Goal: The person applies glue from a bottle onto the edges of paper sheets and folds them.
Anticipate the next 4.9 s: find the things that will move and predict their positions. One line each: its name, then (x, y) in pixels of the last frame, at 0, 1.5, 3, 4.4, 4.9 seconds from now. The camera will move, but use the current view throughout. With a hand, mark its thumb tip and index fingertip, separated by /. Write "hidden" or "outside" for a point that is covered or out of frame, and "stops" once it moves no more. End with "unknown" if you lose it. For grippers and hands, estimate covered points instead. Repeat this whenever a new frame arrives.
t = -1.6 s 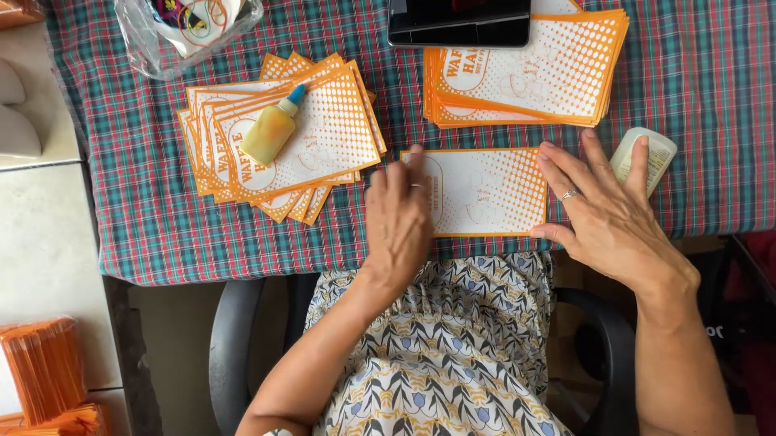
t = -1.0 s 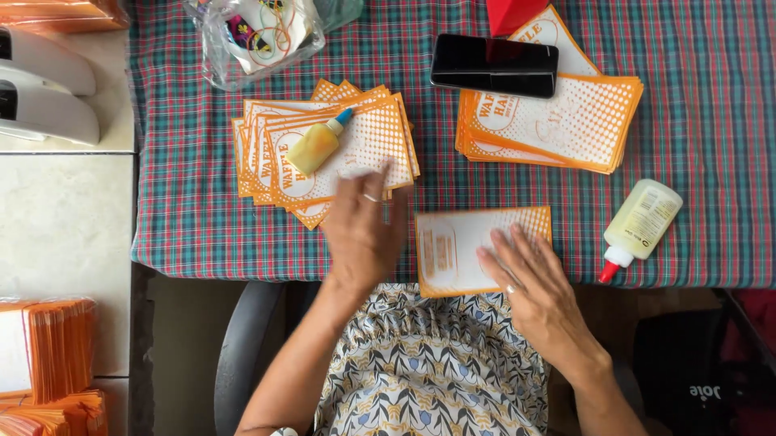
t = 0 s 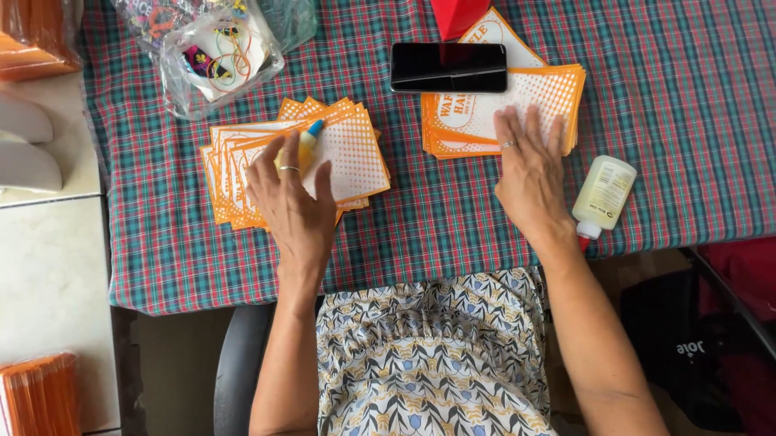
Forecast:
orange and white printed paper sheet: (507, 107) (476, 212) (486, 200) stops
left hand: (323, 164)/(296, 133) (480, 218)/(480, 197) (443, 241)/(430, 224) (454, 247)/(442, 226) (450, 251)/(443, 227)
right hand: (514, 172)/(500, 114) (535, 241)/(509, 234) (444, 282)/(440, 255) stops

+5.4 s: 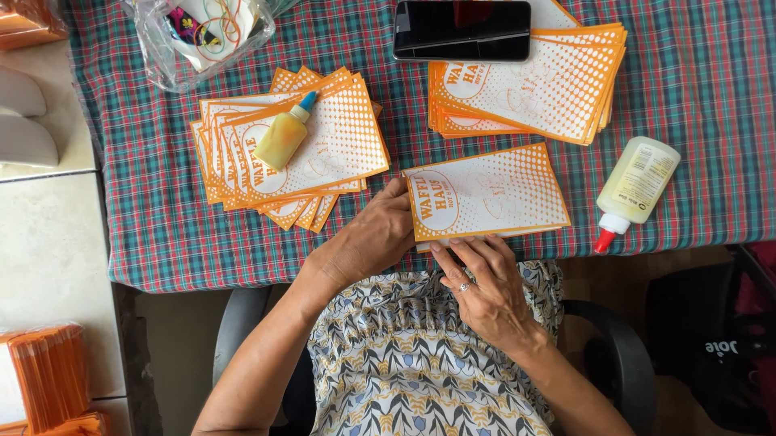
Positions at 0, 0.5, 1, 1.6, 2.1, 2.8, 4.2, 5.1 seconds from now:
left hand: (442, 240)/(439, 222) (442, 244)/(442, 219) (444, 254)/(440, 221) (439, 257)/(439, 220) (436, 259)/(435, 219) (438, 256)/(438, 216) (431, 239)/(433, 229) (447, 250)/(428, 232)
right hand: (442, 277)/(430, 250) (441, 276)/(428, 249) (441, 276)/(429, 251) (442, 274)/(430, 249) (458, 278)/(448, 247) (508, 266)/(534, 232) (427, 307)/(425, 251) (509, 274)/(544, 227)

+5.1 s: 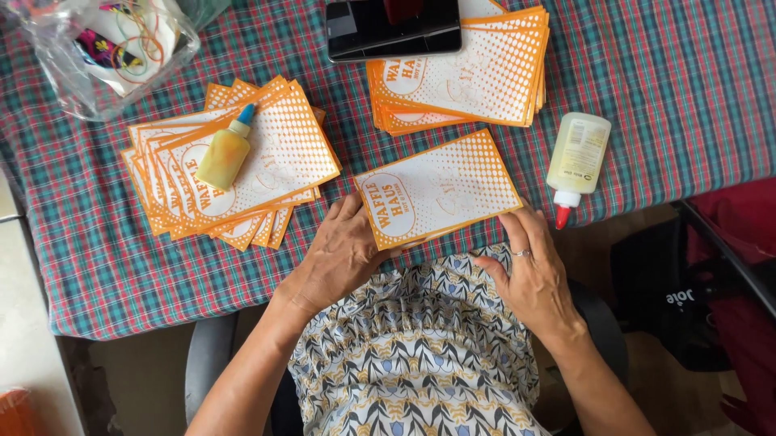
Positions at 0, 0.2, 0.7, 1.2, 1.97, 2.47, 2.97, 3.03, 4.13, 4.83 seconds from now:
large glue bottle with red tip: (577, 160) (577, 160) (577, 160) (577, 160) (577, 160) (576, 161) (603, 148) (586, 148) hidden (533, 127)
orange and white printed paper sheet: (438, 189) (436, 189) (436, 188) (439, 187) (435, 188) (422, 185) (412, 172) stops
left hand: (408, 249)/(388, 234) (407, 247)/(387, 233) (402, 246)/(396, 230) (391, 231)/(392, 225) (390, 244)/(397, 169) (448, 201)/(442, 174) (459, 184)/(438, 140) (460, 188)/(438, 139) (465, 195)/(440, 134) (463, 199)/(438, 134)
right hand: (472, 262)/(499, 212) (472, 255)/(500, 215) (443, 264)/(441, 231) (404, 312)/(379, 256) (463, 264)/(493, 216) (575, 176)/(612, 155) (595, 160)/(637, 121) (578, 157)/(625, 122) unknown

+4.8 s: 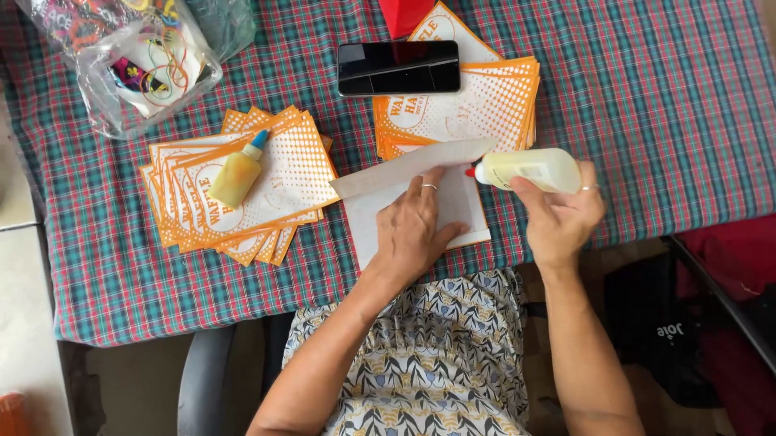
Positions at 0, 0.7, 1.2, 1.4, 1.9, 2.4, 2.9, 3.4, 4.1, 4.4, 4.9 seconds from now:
large glue bottle with red tip: (529, 171) (538, 187) (565, 227) (552, 232) (450, 258) (575, 216) (566, 203) stops
orange and white printed paper sheet: (413, 203) (414, 204) (413, 206) (413, 207) (421, 219) (423, 213) (416, 216) (413, 214) (419, 216) (419, 218) (414, 219)
left hand: (461, 230)/(440, 169) (464, 233)/(441, 169) (467, 228)/(444, 170) (453, 216)/(442, 172) (443, 197)/(446, 199) (446, 278)/(446, 273) (379, 272)/(386, 260) (381, 265)/(385, 260) (427, 220)/(410, 191) (397, 236)/(353, 199) (346, 231)/(332, 206)
right hand: (507, 176)/(544, 169) (525, 195)/(557, 177) (555, 234)/(586, 227) (543, 239)/(571, 230) (449, 265)/(471, 251) (587, 215)/(603, 184) (536, 210)/(537, 210) (477, 240)/(469, 240) (485, 247)/(464, 173) (485, 248)/(463, 172) (411, 275)/(410, 218)

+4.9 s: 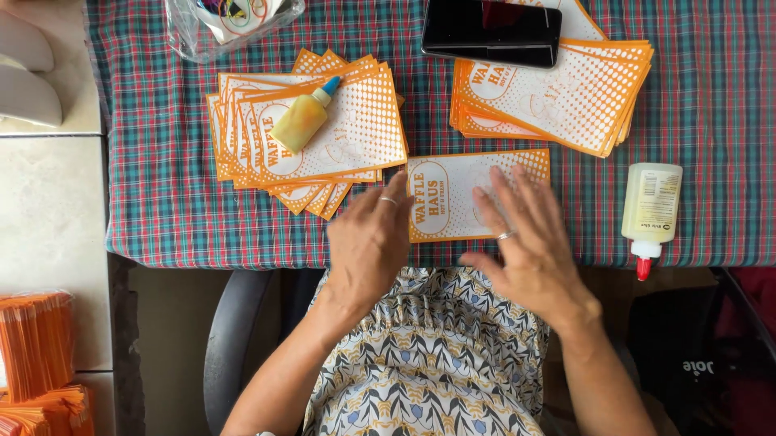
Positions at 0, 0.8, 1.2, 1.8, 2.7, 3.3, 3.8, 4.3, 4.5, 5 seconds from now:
small yellow glue bottle with blue tip: (303, 119) (214, 78) (306, 112) (298, 119) stops
orange and white printed paper sheet: (478, 195) (336, 133) (337, 123) stops
orange and white printed paper sheet: (555, 92) (555, 92) (553, 86) (493, 202) (500, 206) (508, 201) (505, 187) (516, 190) (513, 199) (508, 202)
left hand: (404, 194)/(395, 166) (230, 111)/(198, 82) (332, 129)/(313, 101) (469, 226)/(477, 198) (476, 202)/(480, 196) (486, 187)/(491, 185) (458, 210)/(471, 208) (450, 203)/(459, 207) (452, 201)/(455, 212) (450, 208)/(454, 208)
right hand: (462, 252)/(480, 191) (310, 206)/(323, 137) (529, 156)/(535, 100) (573, 246)/(549, 217) (603, 247)/(587, 224) (562, 235)/(533, 221) (563, 226)/(543, 203) (461, 262)/(468, 228) (451, 266)/(458, 232) (452, 264)/(454, 238)

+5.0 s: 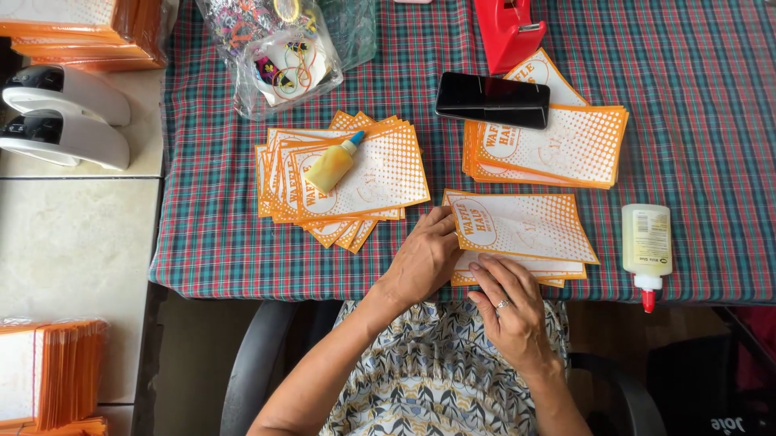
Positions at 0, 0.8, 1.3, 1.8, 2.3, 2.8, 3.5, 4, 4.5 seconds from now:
left hand: (467, 241)/(471, 241) (464, 240)/(464, 239) (464, 244)/(458, 241) (464, 242)/(460, 234) (456, 239)/(452, 239) (461, 243)/(454, 235) (461, 246)/(451, 235) (462, 246)/(449, 238) (453, 268)/(452, 232)
right hand: (472, 291)/(472, 266) (469, 292)/(471, 267) (467, 297)/(468, 273) (470, 296)/(468, 274) (484, 293)/(469, 273) (482, 292)/(456, 272) stops

